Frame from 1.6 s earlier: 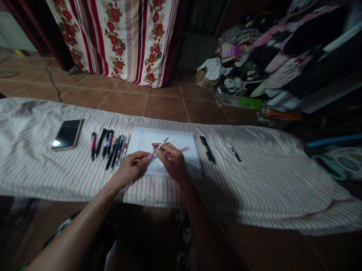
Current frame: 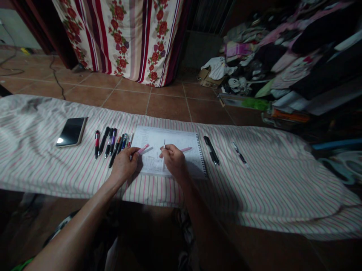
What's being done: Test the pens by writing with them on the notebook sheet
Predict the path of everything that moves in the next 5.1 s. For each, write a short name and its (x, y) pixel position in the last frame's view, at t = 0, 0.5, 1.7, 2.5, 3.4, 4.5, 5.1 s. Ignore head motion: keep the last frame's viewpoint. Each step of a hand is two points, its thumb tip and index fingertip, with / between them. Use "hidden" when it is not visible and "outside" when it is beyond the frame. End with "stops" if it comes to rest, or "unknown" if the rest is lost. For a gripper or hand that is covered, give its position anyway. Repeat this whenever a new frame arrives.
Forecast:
pink pen front barrel: (143, 149) (141, 147) (153, 151) (154, 151) (161, 152) hidden hidden
white ink refill: (164, 154) (154, 156) (168, 153) (163, 148) (181, 145) stops
left hand: (138, 152)/(140, 150) (136, 153)/(137, 150) (151, 152)/(150, 150) (162, 150)/(158, 150) (165, 152)/(162, 152) (167, 155)/(164, 154) (167, 156)/(165, 156)
right hand: (162, 148)/(161, 150) (154, 158)/(154, 160) (163, 149)/(163, 153) (159, 151)/(160, 151) (184, 141)/(179, 141) (180, 144)/(175, 142) (179, 145)/(174, 143)

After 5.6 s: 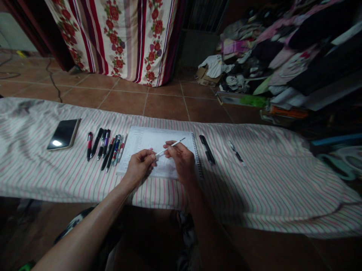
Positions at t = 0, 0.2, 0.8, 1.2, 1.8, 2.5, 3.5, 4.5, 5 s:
white ink refill: (171, 147) (172, 147) (171, 145) (171, 146) (171, 146) (172, 146) (178, 145) (180, 143) (177, 144)
left hand: (158, 155)/(156, 157) (158, 156)/(156, 159) (159, 154)/(156, 157) (159, 155)/(155, 158) (159, 154)/(156, 156) (160, 155)/(158, 158) (144, 153)/(143, 150) (153, 157)/(154, 156) (155, 158)/(156, 157)
right hand: (168, 146)/(166, 144) (169, 146)/(167, 144) (164, 149)/(162, 146) (163, 150)/(160, 152) (161, 152)/(160, 149) (160, 155)/(158, 153) (168, 149)/(167, 152) (169, 148)/(167, 149) (165, 150)/(164, 149)

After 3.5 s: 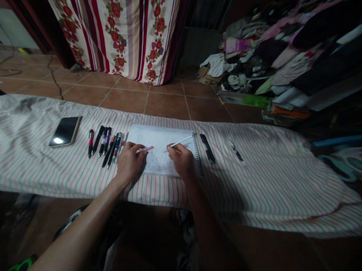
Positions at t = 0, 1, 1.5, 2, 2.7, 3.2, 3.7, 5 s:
pink pen front barrel: (147, 149) (155, 152) (157, 153) (157, 152) (150, 151) (149, 150) (151, 152) (149, 153)
white ink refill: (179, 143) (181, 141) (178, 142) (173, 139) (160, 138) (158, 140) (159, 143) (155, 144)
left hand: (145, 151)/(144, 148) (154, 155)/(155, 154) (156, 156)/(157, 155) (155, 154)/(156, 154) (150, 153)/(151, 152) (150, 153)/(150, 153) (151, 156)/(151, 155) (152, 153)/(154, 155)
right hand: (168, 147)/(168, 150) (169, 146)/(168, 147) (166, 148)/(164, 148) (163, 146)/(162, 148) (153, 144)/(152, 142) (161, 135)/(160, 132) (161, 138)/(159, 138) (154, 142)/(153, 144)

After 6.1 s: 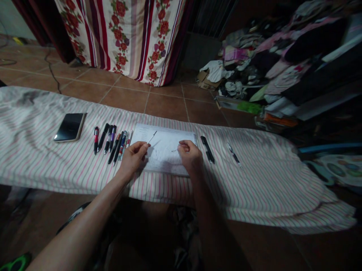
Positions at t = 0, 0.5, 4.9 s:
white ink refill: (151, 139) (148, 138) (166, 155)
right hand: (180, 147)/(179, 144) (192, 150)/(188, 143) (176, 152)/(172, 152)

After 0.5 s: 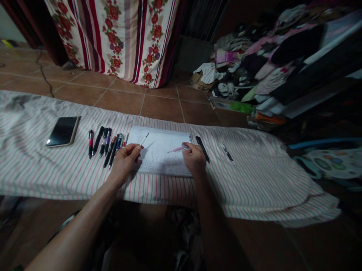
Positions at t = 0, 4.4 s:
white ink refill: (144, 140) (162, 157)
right hand: (187, 150)/(183, 144) (172, 153)/(168, 153)

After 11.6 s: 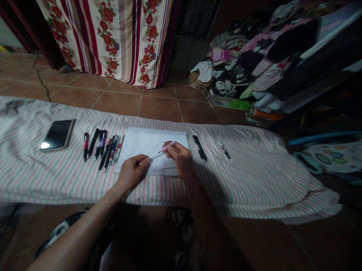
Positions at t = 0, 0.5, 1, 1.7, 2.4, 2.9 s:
pink pen upper barrel: (169, 146) (166, 147) (158, 150) (159, 150) (158, 151) hidden
left hand: (149, 161)/(150, 162) (148, 160)/(149, 162) (149, 159)/(150, 158) (149, 161)/(154, 162) (152, 160)/(153, 154) unknown
right hand: (167, 144)/(165, 144) (163, 146)/(162, 146) (154, 151)/(154, 150) (153, 153)/(157, 152) (150, 153)/(155, 155) (161, 148)/(160, 147)

